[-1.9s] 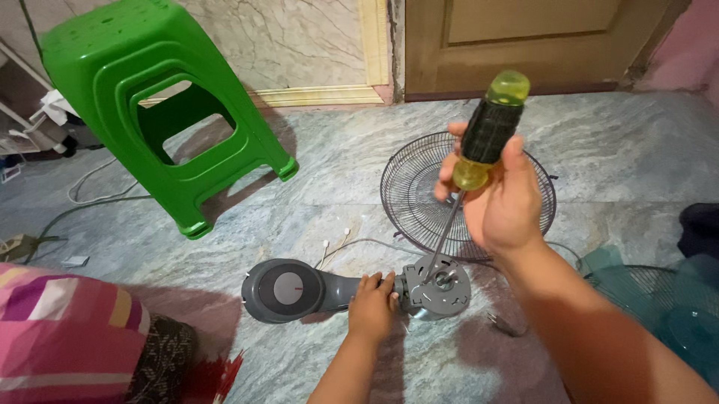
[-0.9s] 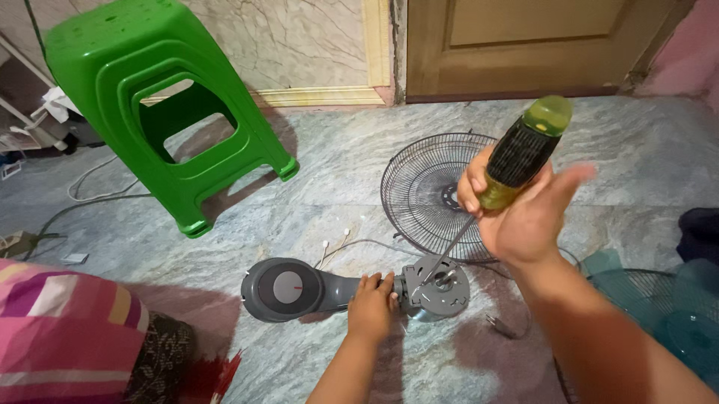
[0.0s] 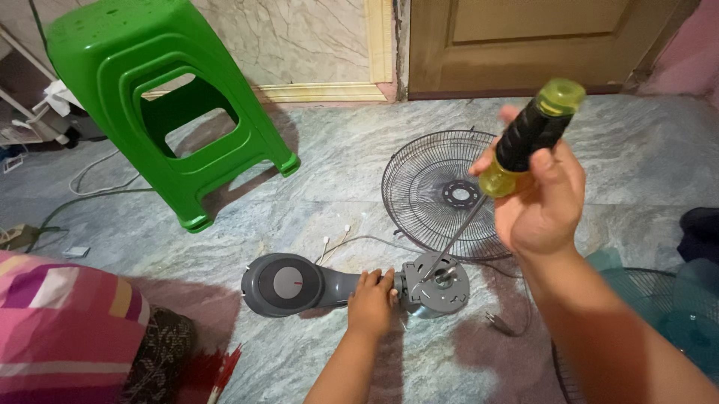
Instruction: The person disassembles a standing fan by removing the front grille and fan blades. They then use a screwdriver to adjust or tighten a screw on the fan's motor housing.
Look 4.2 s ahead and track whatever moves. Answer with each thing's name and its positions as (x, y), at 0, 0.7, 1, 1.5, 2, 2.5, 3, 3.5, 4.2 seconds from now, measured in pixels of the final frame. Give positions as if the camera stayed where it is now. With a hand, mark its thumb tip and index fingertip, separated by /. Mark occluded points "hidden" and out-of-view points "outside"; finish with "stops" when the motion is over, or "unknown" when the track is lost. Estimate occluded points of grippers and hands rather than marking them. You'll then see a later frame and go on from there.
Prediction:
right hand: (541, 154)/(514, 128) (556, 142)/(523, 119) (557, 146)/(512, 141) (552, 150)/(535, 125) (533, 154)/(547, 118) (518, 142)/(527, 118) (561, 130)/(525, 122) (558, 135)/(529, 110) (529, 147)/(543, 122)

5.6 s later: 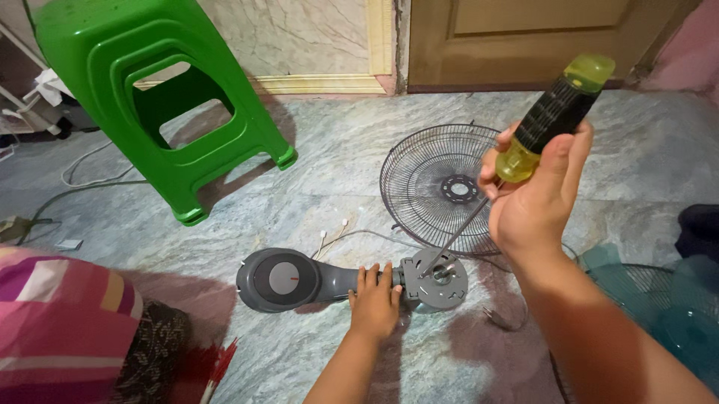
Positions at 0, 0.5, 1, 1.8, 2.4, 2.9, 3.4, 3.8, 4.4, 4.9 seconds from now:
yellow and black screwdriver: (519, 163) (525, 162) (565, 153) (622, 145) (638, 147) (613, 157) (508, 193) (480, 222) (481, 230) (484, 229)
small metal screw: hidden hidden hidden (419, 278) (416, 291) (407, 310) (404, 354) (399, 374) (402, 370) hidden
left hand: (398, 289)/(388, 263) (404, 290)/(396, 263) (421, 288)/(416, 269) (424, 287)/(421, 276) (417, 298)/(414, 289) (407, 315)/(405, 309) (401, 357)/(407, 357) (395, 373)/(396, 376) (408, 377)/(396, 372) (410, 378)/(397, 363)
right hand: (571, 140)/(545, 124) (586, 145)/(556, 121) (656, 142)/(570, 141) outside/(613, 144) outside/(649, 133) (699, 144)/(623, 137) (557, 161)/(512, 171) (510, 190)/(484, 194) (509, 198)/(477, 199) (514, 197)/(481, 198)

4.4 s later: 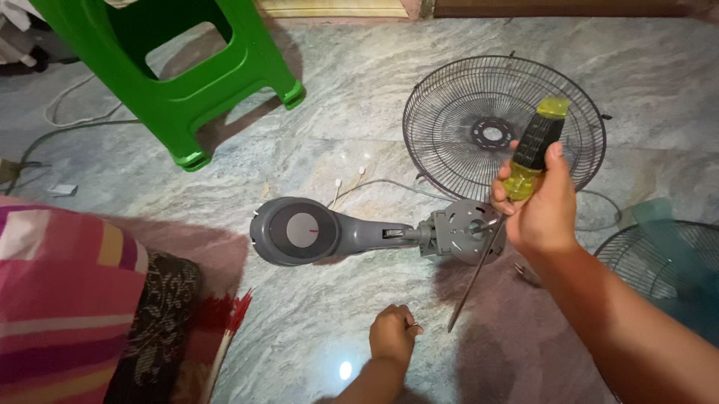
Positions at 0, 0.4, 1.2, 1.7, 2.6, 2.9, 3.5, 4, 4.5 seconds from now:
yellow and black screwdriver: (520, 183) (524, 182) outside (718, 139) (701, 145) (700, 143) (714, 144) (710, 143) (685, 147)
left hand: (420, 331)/(409, 327) (423, 334)/(410, 319) (461, 262)/(423, 206) (452, 259)/(413, 206) stops
right hand: (560, 146)/(518, 147) (567, 144)/(523, 146) outside outside outside/(711, 128) outside/(718, 127) outside outside/(708, 134) outside/(691, 126)

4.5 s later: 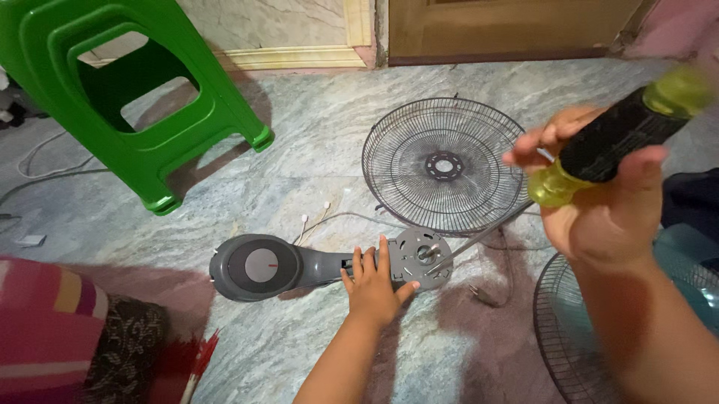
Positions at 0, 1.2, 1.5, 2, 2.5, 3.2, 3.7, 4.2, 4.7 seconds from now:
yellow and black screwdriver: (562, 182) (572, 195) (579, 210) (555, 207) (552, 191) (582, 218) (568, 199) (583, 215) (539, 180)
right hand: (658, 171)/(566, 164) (697, 157)/(575, 176) outside/(593, 196) (692, 171)/(567, 175) (647, 163)/(579, 147) (689, 202)/(595, 240) (633, 170)/(565, 185) (595, 247)/(590, 223) (596, 166)/(550, 122)

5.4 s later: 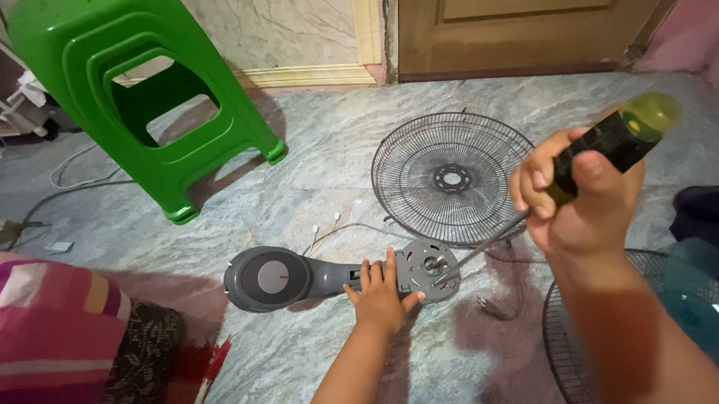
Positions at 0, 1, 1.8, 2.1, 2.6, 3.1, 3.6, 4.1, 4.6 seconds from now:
yellow and black screwdriver: (559, 189) (554, 234) (542, 197) (543, 232) (564, 191) (563, 206) (524, 210) (547, 200) (559, 174)
right hand: (597, 163)/(577, 153) (602, 263)/(548, 228) (643, 162)/(554, 168) (625, 154)/(543, 219) (699, 135)/(575, 177) (648, 187)/(560, 165) (618, 169)/(533, 153) (612, 141)/(570, 133) (620, 100)/(600, 104)

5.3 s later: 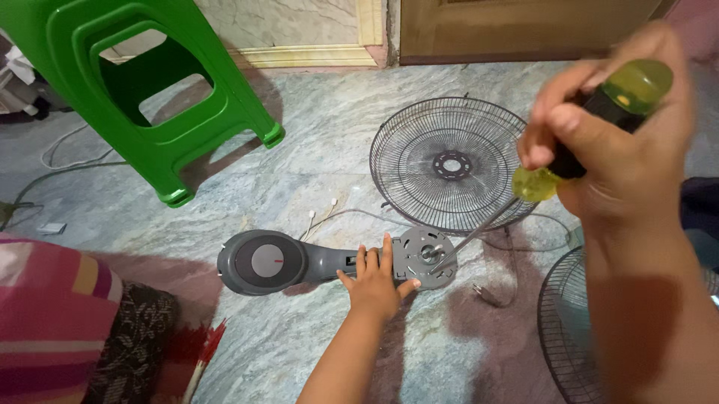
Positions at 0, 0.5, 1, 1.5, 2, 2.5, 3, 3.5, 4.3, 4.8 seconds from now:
yellow and black screwdriver: (541, 177) (553, 185) (547, 179) (534, 188) (549, 195) (572, 197) (579, 206) (544, 189) (554, 173) (547, 191)
right hand: (563, 104)/(604, 90) (584, 110)/(610, 117) (632, 124)/(607, 140) (644, 126)/(587, 120) (663, 113)/(610, 89) (642, 103)/(609, 136) (661, 113)/(644, 130) (652, 192)/(615, 168) (620, 118)/(592, 117) (599, 118)/(581, 129)

